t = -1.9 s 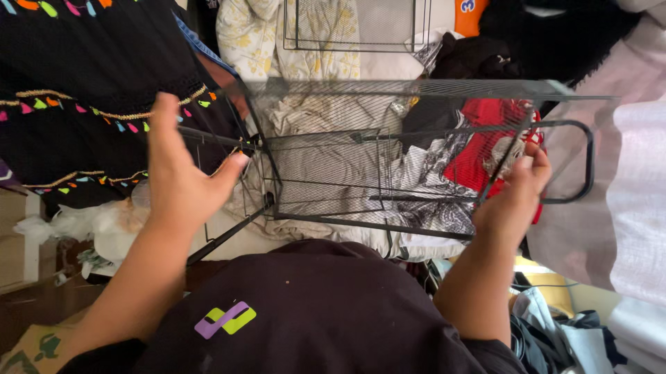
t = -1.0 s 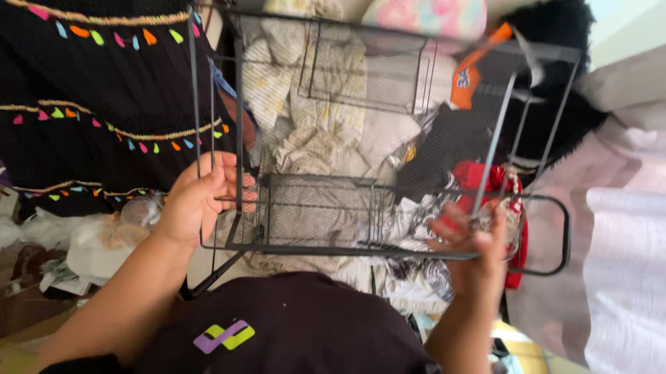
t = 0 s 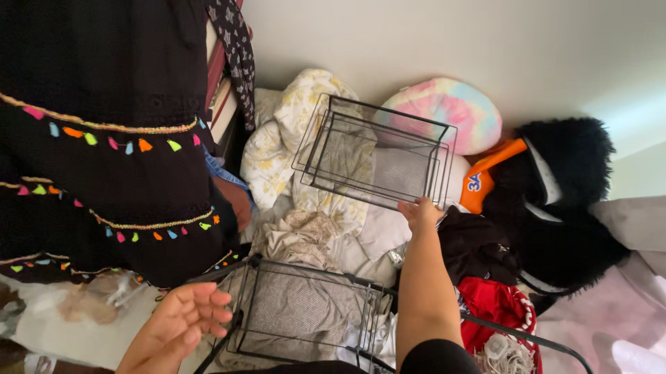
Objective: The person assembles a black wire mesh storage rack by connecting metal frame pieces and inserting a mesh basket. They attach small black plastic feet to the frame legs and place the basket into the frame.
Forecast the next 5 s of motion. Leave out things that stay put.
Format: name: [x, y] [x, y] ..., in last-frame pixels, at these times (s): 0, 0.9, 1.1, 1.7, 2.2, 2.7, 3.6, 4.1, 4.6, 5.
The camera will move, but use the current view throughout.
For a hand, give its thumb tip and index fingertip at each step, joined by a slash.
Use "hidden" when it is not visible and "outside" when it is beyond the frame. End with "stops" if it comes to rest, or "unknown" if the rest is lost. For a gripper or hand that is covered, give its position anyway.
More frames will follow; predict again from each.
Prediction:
black wire mesh basket: [377, 154] [376, 164] [373, 164] [353, 177] stops
black wire mesh basket: [307, 312] [307, 312] [307, 312] [307, 312] [293, 318] [290, 342] [353, 373] [368, 331] [349, 331] outside
black U-shaped metal frame: [213, 306] [213, 306] [213, 306] [213, 306] [213, 306] [94, 348] [118, 311] [213, 306] [242, 314] [252, 321]
left hand: [196, 327]/[212, 287] [199, 321]/[216, 290] [199, 324]/[219, 292] [190, 341]/[199, 304] [104, 337]/[70, 301] outside outside [107, 293]/[113, 291] [161, 291]/[157, 290] [203, 327]/[214, 269]
right hand: [419, 201]/[426, 202] [382, 218]/[400, 222] [379, 214]/[387, 216] [361, 291]/[373, 284] [351, 321]/[373, 308] [388, 340]/[391, 332] outside outside/[455, 360] outside/[461, 359] outside/[477, 356]

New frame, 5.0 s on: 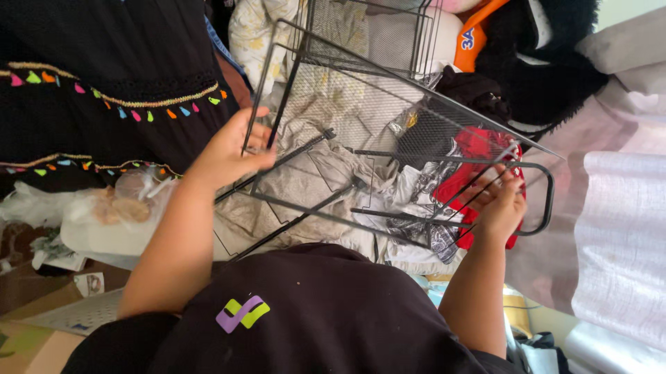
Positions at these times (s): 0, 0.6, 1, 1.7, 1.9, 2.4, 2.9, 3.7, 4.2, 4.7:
black wire mesh basket: [369, 36] [369, 36] [369, 36] [369, 36] [369, 36] [369, 36] [369, 36] [369, 36] [369, 36] [374, 53]
black wire mesh basket: [385, 145] [365, 152] [388, 136] [448, 156] [444, 134] [372, 78] [359, 99] [394, 33] [383, 29] [373, 59]
black wire mesh basket: [369, 38] [369, 38] [369, 38] [369, 38] [369, 38] [369, 38] [369, 38] [369, 38] [369, 38] [373, 56]
left hand: [269, 160]/[264, 118] [221, 178]/[215, 175] [232, 192]/[231, 175] [252, 197]/[242, 161] [268, 182]/[257, 153] [267, 142]/[266, 144] [248, 133]/[252, 126] [313, 78]/[313, 65] [309, 62]/[289, 50] [305, 90]/[299, 96]
right hand: [518, 177]/[495, 170] [486, 183]/[539, 187] [336, 198]/[364, 163] [438, 155]/[490, 141] [366, 166]/[408, 148] [406, 166]/[377, 167] [513, 138]/[488, 121] [464, 102]/[467, 97] [425, 82]/[444, 73] [417, 108]/[417, 114]

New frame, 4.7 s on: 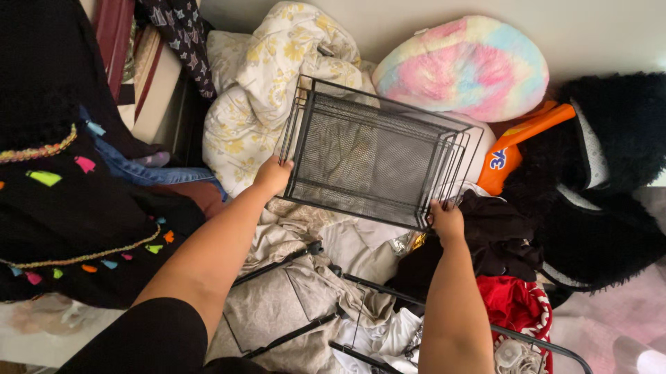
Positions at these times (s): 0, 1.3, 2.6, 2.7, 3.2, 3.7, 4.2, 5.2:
black wire mesh basket: [375, 156] [350, 186] [279, 308] [284, 306] [280, 309] [266, 344] outside outside
black wire mesh basket: [375, 156] [357, 186] [307, 291] [311, 291] [307, 289] [306, 302] [283, 339] outside
black wire mesh basket: [375, 156] [350, 186] [280, 307] [284, 306] [281, 309] [266, 345] outside outside
left hand: [290, 162]/[284, 167] [283, 175]/[273, 181] [222, 284]/[221, 275] [226, 283]/[229, 282] [212, 284]/[216, 310] [181, 333]/[183, 361] outside outside
right hand: [433, 200]/[431, 207] [420, 227]/[415, 239] [373, 330]/[379, 334] [376, 327]/[377, 338] [384, 318]/[379, 339] [421, 310]/[405, 328] [372, 314]/[363, 313] outside

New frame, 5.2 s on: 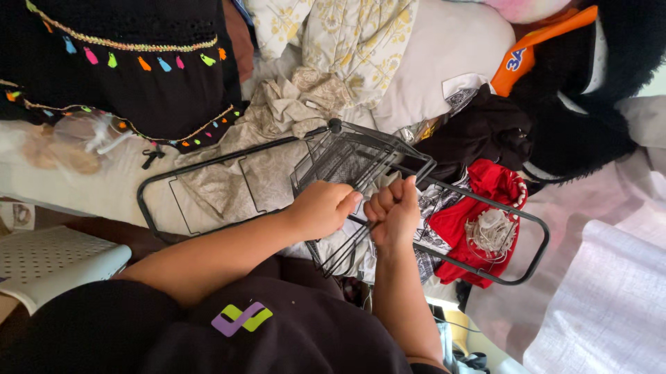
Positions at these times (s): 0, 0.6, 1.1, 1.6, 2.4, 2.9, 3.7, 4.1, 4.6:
black wire mesh basket: [354, 182] [349, 200] [387, 213] [392, 198] [382, 196] [427, 156] [437, 78] [430, 30] [412, 31]
black wire mesh basket: [354, 182] [349, 200] [387, 213] [392, 198] [382, 196] [427, 156] [437, 78] [430, 30] [412, 31]
black wire mesh basket: [354, 182] [349, 200] [387, 213] [392, 198] [382, 196] [427, 156] [437, 78] [430, 30] [412, 31]
left hand: [359, 196]/[345, 213] [294, 136]/[299, 153] [288, 124]/[316, 140] [273, 119]/[311, 128] [276, 64]/[311, 95] [278, 128]/[310, 82] [301, 74]/[307, 56] [323, 33]/[330, 14] [323, 40]/[326, 14]
right hand: [414, 175]/[398, 196] [421, 222]/[377, 202] [546, 298]/[487, 265] [513, 236]/[494, 229] [489, 331]/[486, 287] [557, 280]/[525, 219] [480, 157]/[492, 139] [472, 102]/[479, 91] [444, 103]/[463, 89]

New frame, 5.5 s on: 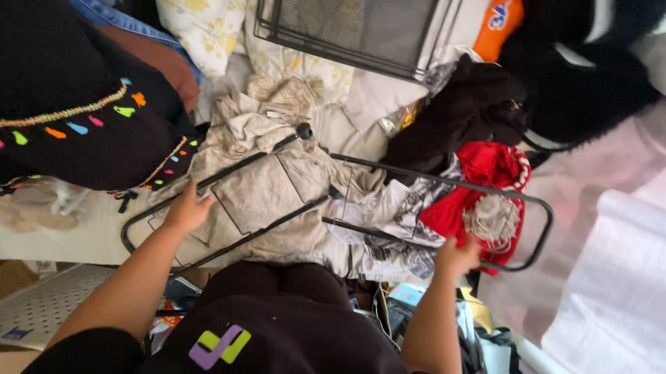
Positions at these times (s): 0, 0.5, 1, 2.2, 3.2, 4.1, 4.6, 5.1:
black U-shaped metal frame: [437, 211] [440, 213] [528, 258] [254, 226] [256, 216] [241, 197] [222, 230] [222, 227]
left hand: [212, 197]/[194, 178] [220, 214]/[218, 205] [257, 222]/[263, 209] [123, 304]/[167, 254] [135, 216]/[125, 205] [246, 270]/[246, 295] [246, 289]/[246, 315] [253, 288]/[251, 317]
right hand: [453, 236]/[465, 232] [503, 246]/[487, 247] [581, 330]/[548, 333] [371, 193]/[353, 182] [366, 248]/[362, 220] [282, 219]/[288, 218] [315, 245]/[276, 234] [315, 237]/[289, 246]

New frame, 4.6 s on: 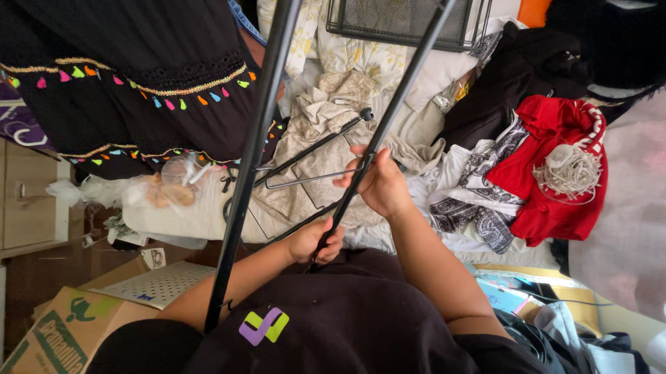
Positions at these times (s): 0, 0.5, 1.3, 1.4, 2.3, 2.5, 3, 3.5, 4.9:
black U-shaped metal frame: [297, 182] [297, 182] [297, 182] [297, 182] [297, 182] [297, 182] [306, 177] [310, 182] [383, 167]
black U-shaped metal frame: [312, 156] [313, 154] [342, 142] [339, 142] [309, 113] [285, 120] [244, 138] [249, 145] [385, 160]
left hand: [327, 215]/[326, 242] [333, 216]/[331, 244] [263, 140]/[268, 108] [284, 117]/[291, 139] [249, 140]/[238, 146] [213, 162]/[197, 165] [195, 171]/[177, 186] [188, 165]/[178, 170] [330, 158]/[324, 156]
right hand: [389, 152]/[356, 149] [388, 148]/[366, 160] [404, 150]/[384, 163] [399, 153]/[378, 166] [402, 166]/[396, 165] [413, 188]/[406, 193] [402, 168]/[387, 174] [418, 160]/[398, 170] [467, 156]/[437, 162]

